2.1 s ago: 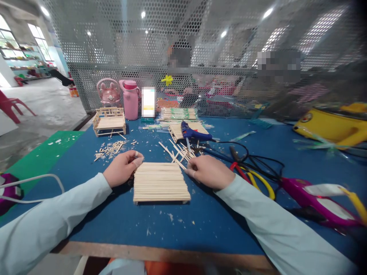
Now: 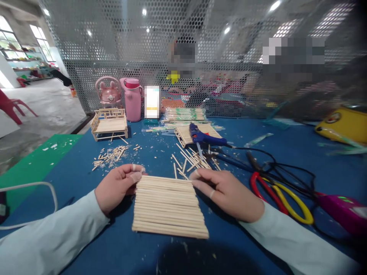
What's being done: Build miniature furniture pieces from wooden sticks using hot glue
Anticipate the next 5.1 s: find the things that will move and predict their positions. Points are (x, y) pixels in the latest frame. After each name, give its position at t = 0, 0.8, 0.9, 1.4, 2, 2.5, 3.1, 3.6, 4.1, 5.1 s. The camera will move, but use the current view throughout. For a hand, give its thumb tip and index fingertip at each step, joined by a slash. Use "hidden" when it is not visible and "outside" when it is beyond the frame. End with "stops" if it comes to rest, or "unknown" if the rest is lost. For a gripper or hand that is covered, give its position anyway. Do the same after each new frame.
left hand: (149, 173)/(145, 172) (145, 174)/(136, 166) (145, 173)/(136, 166) (144, 172)/(137, 165) (142, 173)/(136, 165) (146, 174)/(136, 167) (149, 176)/(137, 169) (149, 179)/(137, 170) (141, 168)/(138, 166) (143, 176)/(139, 165)
right hand: (193, 180)/(192, 187) (191, 176)/(190, 182) (191, 176)/(190, 181) (189, 180)/(186, 183) (190, 180)/(189, 182) (191, 180)/(192, 182) (194, 181)/(193, 185) (193, 181)/(193, 184) (192, 179)/(195, 187) (192, 180)/(192, 186)

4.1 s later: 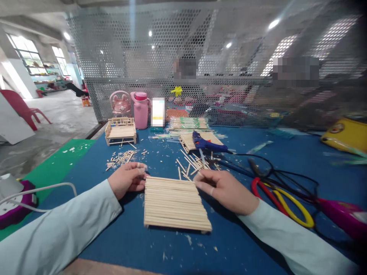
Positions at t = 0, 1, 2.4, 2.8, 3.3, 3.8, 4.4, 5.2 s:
wooden stick panel: (174, 203) (173, 204) (179, 213) stops
single wooden stick: (170, 180) (170, 180) (160, 176) (163, 172) (171, 173) (194, 184) (206, 181) (180, 151)
blue-handled cutting pliers: (231, 166) (231, 166) (231, 166) (231, 166) (229, 169) (243, 151) (225, 144) (197, 167)
left hand: (149, 171)/(146, 168) (151, 177)/(148, 168) (182, 182)/(176, 189) (172, 175)/(170, 183) (173, 176)/(173, 181) (186, 186)/(190, 189) (201, 183)/(192, 200) (178, 156)/(172, 171)
right hand: (196, 182)/(199, 189) (196, 183)/(196, 189) (191, 187)/(189, 192) (225, 163)/(220, 159) (235, 179)/(234, 182) (275, 173)/(270, 181) (236, 205)/(189, 145) (212, 188)/(187, 157)

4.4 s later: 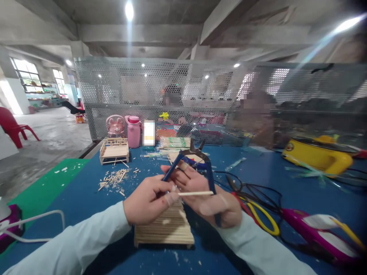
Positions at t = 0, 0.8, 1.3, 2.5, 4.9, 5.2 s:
single wooden stick: (183, 194) (165, 169) (166, 170) (153, 177) (155, 183) (154, 181)
blue-handled cutting pliers: (195, 163) (180, 184) (180, 185) (214, 200) (218, 211) (218, 211)
red and yellow scissors: (250, 206) (250, 206) (250, 206) (250, 206) (204, 209) (190, 210)
left hand: (179, 196)/(174, 212) (163, 173)/(159, 187) (164, 176)/(162, 188) (152, 180)/(165, 171) (156, 184)/(160, 181) (156, 185)/(159, 181)
right hand: (204, 212)/(170, 164) (193, 201)/(171, 174) (195, 202)/(171, 174) (221, 211)/(211, 189) (197, 213)/(192, 194) (177, 209)/(172, 199)

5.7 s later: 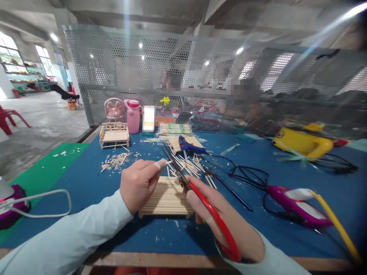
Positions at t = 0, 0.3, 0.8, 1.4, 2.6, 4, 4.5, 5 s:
single wooden stick: (162, 166) (166, 168) (165, 171) (166, 174) (145, 153) (161, 177) stops
red and yellow scissors: (194, 191) (194, 197) (202, 200) (202, 203) (205, 188) (212, 172) stops
left hand: (159, 169)/(166, 163) (162, 172)/(169, 166) (166, 173)/(170, 171) (168, 176)/(173, 175) (143, 158)/(152, 152) (143, 164)/(145, 176) (147, 175)/(147, 180) (147, 175)/(146, 182)
right hand: (183, 188)/(174, 182) (180, 192)/(173, 198) (193, 203)/(182, 197) (190, 204)/(177, 187) (196, 187)/(201, 182) (180, 175)/(178, 178) (179, 176)/(177, 179) (177, 179)/(176, 181)

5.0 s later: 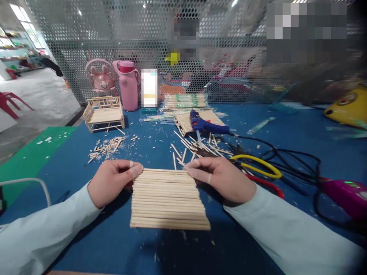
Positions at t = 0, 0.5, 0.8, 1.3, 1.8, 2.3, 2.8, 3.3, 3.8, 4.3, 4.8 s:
single wooden stick: (165, 170) (164, 170) (163, 170) (166, 171) (164, 170) (164, 168) (163, 170) (156, 139) (135, 158) (127, 151) (126, 151)
blue hot glue gun: (206, 125) (206, 125) (206, 125) (206, 125) (206, 125) (206, 125) (206, 125) (212, 114) (209, 138) (217, 148) (230, 162)
left hand: (145, 167)/(144, 174) (144, 162)/(141, 177) (144, 163)/(142, 170) (143, 169)/(142, 174) (144, 169)/(140, 177) (146, 151)/(147, 152) (161, 170)/(157, 180) (148, 146)/(148, 158) (149, 173)/(141, 163) (148, 172)/(137, 154) (146, 172)/(135, 153)
right hand: (186, 171)/(184, 172) (183, 170)/(186, 174) (182, 170)/(186, 175) (188, 162)/(188, 170) (185, 169)/(190, 176) (185, 169)/(189, 177) (234, 118)/(223, 111) (213, 126)/(206, 122) (208, 153)/(219, 168) unknown

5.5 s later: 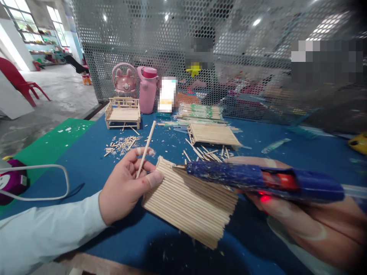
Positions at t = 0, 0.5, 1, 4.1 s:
wooden stick panel: (190, 202) (184, 199) (182, 198) (186, 201)
blue hot glue gun: hidden hidden (309, 191) (253, 185)
left hand: (163, 172)/(153, 155) (158, 168)/(151, 156) (156, 167)/(149, 157) (161, 169)/(153, 157)

